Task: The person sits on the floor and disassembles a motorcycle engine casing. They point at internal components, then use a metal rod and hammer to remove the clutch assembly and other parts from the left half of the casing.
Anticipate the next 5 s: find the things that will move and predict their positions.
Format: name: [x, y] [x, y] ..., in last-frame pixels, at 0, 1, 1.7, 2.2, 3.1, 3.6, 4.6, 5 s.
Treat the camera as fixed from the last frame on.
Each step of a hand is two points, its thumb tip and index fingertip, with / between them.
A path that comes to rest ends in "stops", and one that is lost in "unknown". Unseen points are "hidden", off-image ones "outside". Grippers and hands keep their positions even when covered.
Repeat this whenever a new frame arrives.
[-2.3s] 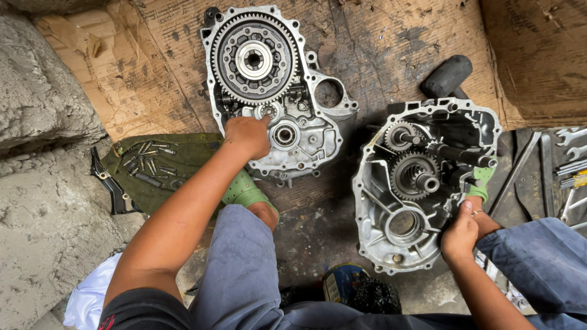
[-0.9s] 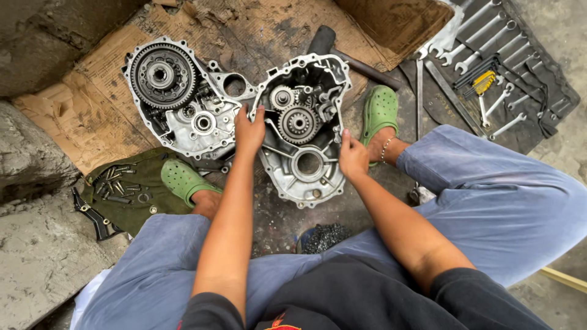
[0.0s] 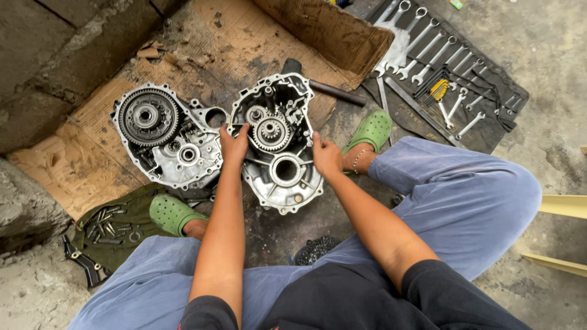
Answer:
silver casing half with gear shafts: [275, 145] [283, 143] [283, 137] [277, 145] [276, 148] [276, 146] [249, 44] [253, 47]
left hand: [250, 117]/[224, 116] [240, 120]/[244, 131] [222, 108]/[219, 108] [226, 135]/[228, 141] [229, 152]/[244, 161] [231, 150]/[242, 157] [208, 20]/[212, 42] [210, 22]/[214, 40]
right hand: [313, 129]/[317, 145] [330, 125]/[338, 132] [332, 57]/[343, 62] [311, 51]/[319, 64] [315, 79]/[296, 86] [318, 77]/[300, 80] outside outside

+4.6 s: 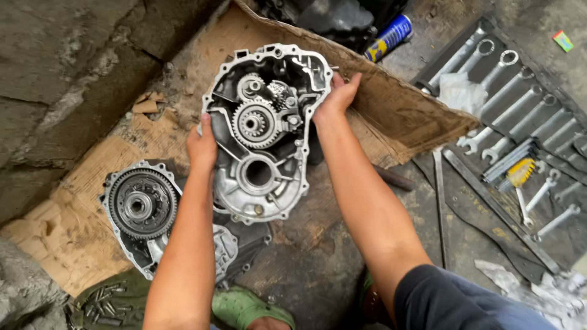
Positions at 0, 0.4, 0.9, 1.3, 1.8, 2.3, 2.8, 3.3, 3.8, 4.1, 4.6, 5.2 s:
silver casing half with bell housing: [170, 229] [170, 229] [170, 229] [170, 229] [170, 229] [163, 241] [173, 231] [177, 228] [176, 230] [175, 233] [162, 243] [109, 277]
large ring gear assembly: [140, 204] [140, 204] [140, 204] [140, 204] [140, 204] [140, 204] [140, 204] [140, 204] [140, 204] [129, 214] [103, 227] [44, 271]
black rubber mallet: [385, 175] [362, 169] [339, 163] [367, 167] [376, 166] stops
left hand: [206, 101]/[214, 119] [207, 113]/[216, 122] [178, 151]/[194, 158] [33, 327]/[71, 306] outside [121, 287]/[133, 293] [116, 266]/[140, 267] [135, 259]/[141, 268] [132, 261]/[139, 267] [128, 262]/[140, 264] [118, 265]/[128, 269] [98, 322]/[107, 323]
right hand: [369, 54]/[318, 44] [369, 48]/[332, 50] [348, 182]/[351, 162] [386, 184]/[384, 153] [258, 274]/[274, 258] [225, 209]/[238, 204] [233, 194]/[250, 191] [211, 197]/[230, 180] [221, 204]/[230, 184] [221, 208]/[235, 189] [196, 222]/[219, 200] [116, 251]/[120, 244]

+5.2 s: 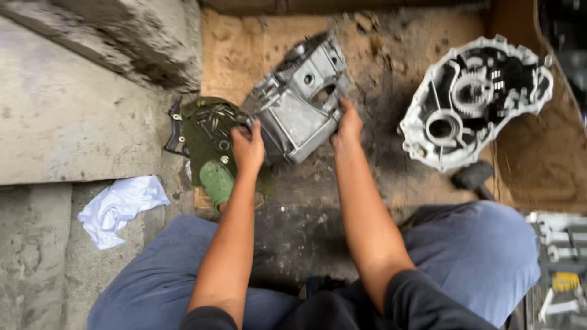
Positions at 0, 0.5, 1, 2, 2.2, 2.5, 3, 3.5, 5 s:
silver casing half with bell housing: [296, 101] [303, 104] [306, 105] [311, 168] [311, 164] [319, 162] [310, 158] stops
large ring gear assembly: [293, 57] [314, 54] [316, 57] hidden hidden hidden hidden hidden hidden
long metal pry rod: [504, 250] [504, 250] [504, 250] [504, 250] [504, 250] [504, 250] [504, 250] [497, 261] [403, 219]
left hand: [259, 122]/[247, 130] [276, 129]/[260, 136] [280, 134]/[274, 136] [278, 203]/[286, 200] [278, 201]/[289, 199] [284, 206]/[292, 203] [258, 171]/[252, 176] [242, 129]/[240, 132] [392, 219]/[403, 201]
right hand: [341, 87]/[334, 86] [353, 95]/[332, 95] [368, 96]/[341, 90] [346, 142]/[329, 144] [349, 133]/[329, 136] [355, 134]/[332, 138] outside [480, 283]/[495, 289] [422, 237]/[426, 236]

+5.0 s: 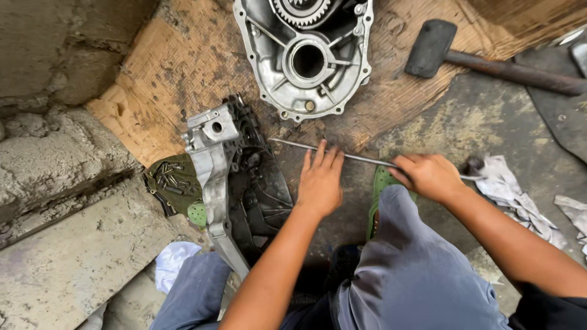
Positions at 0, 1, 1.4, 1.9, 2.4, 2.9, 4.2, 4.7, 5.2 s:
black rubber mallet: [472, 61] [472, 61] [472, 61] [472, 61] [472, 61] [468, 59] [440, 166] outside outside
long metal pry rod: [367, 159] [363, 134] [358, 131] [360, 127] [358, 120] [352, 124] [350, 122] [352, 122] [342, 130]
left hand: [338, 181]/[338, 154] [335, 135]/[329, 137] [332, 133]/[327, 134] [327, 131]/[325, 129] [330, 124]/[322, 124] [332, 125]/[323, 130] [329, 128]/[319, 130] [328, 125]/[317, 131] [327, 128]/[315, 133]
right hand: [391, 172]/[398, 165] [461, 129]/[441, 122] [445, 120]/[439, 117] [439, 115]/[434, 113] [456, 103]/[467, 82] [475, 71]/[494, 47] [475, 201]/[464, 195] outside outside

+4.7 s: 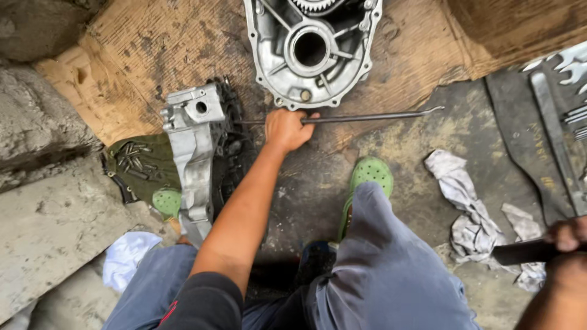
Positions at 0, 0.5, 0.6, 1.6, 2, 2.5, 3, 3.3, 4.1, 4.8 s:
silver casing half with bell housing: [204, 156] [204, 156] [204, 156] [204, 156] [204, 156] [204, 156] [204, 156] [204, 156] [204, 156] [218, 173]
black rubber mallet: [550, 248] outside [572, 248] [530, 153] [514, 172] [519, 206] [519, 206] hidden hidden hidden
long metal pry rod: [341, 118] [331, 126] [340, 121] [338, 118] [369, 143] [395, 175] [459, 170] [393, 203] stops
left hand: [317, 118]/[304, 123] [315, 121]/[302, 126] [312, 120]/[300, 124] [312, 116]/[301, 120] [355, 144]/[347, 140] [386, 181]/[387, 173] [339, 151]/[335, 140] [218, 226]/[215, 222] [134, 219]/[143, 216] [173, 163]/[186, 163]
right hand: outside/[571, 228] outside outside [517, 179]/[496, 184] [496, 197]/[506, 202] [414, 186]/[412, 185] [467, 175]/[469, 180] [470, 145]/[477, 148] [158, 189]/[141, 153] [210, 199]/[220, 157]

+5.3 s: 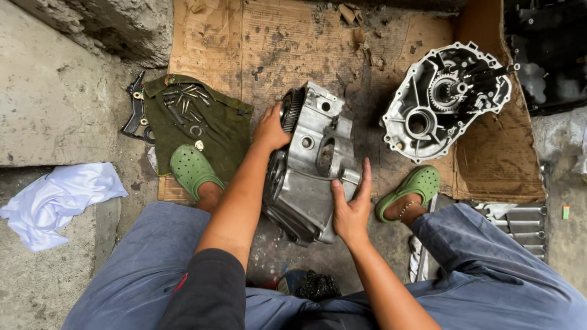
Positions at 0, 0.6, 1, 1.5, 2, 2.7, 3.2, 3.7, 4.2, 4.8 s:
silver casing half with bell housing: [312, 165] [313, 167] [322, 170] [325, 173] [324, 174] [324, 174] [326, 170] [332, 172] [336, 171] [328, 151]
large ring gear assembly: [291, 110] [281, 108] [272, 107] [256, 101] [212, 64] [225, 58] [218, 68] stops
left hand: [292, 134]/[278, 99] [281, 121]/[272, 100] [266, 109]/[255, 98] [262, 83]/[245, 78] [222, 61]/[200, 52] [242, 71]/[217, 53] [260, 154]/[264, 169] [271, 168]/[285, 175] [282, 192]/[305, 193] [273, 168]/[290, 167]
right hand: [335, 183]/[367, 159] [340, 187]/[370, 164] [356, 194]/[385, 171] [363, 201]/[396, 178] [360, 201]/[395, 178] [363, 203]/[384, 187] [373, 198]/[385, 193] [398, 197]/[405, 199] [400, 187]/[408, 190] [399, 145]/[413, 143]

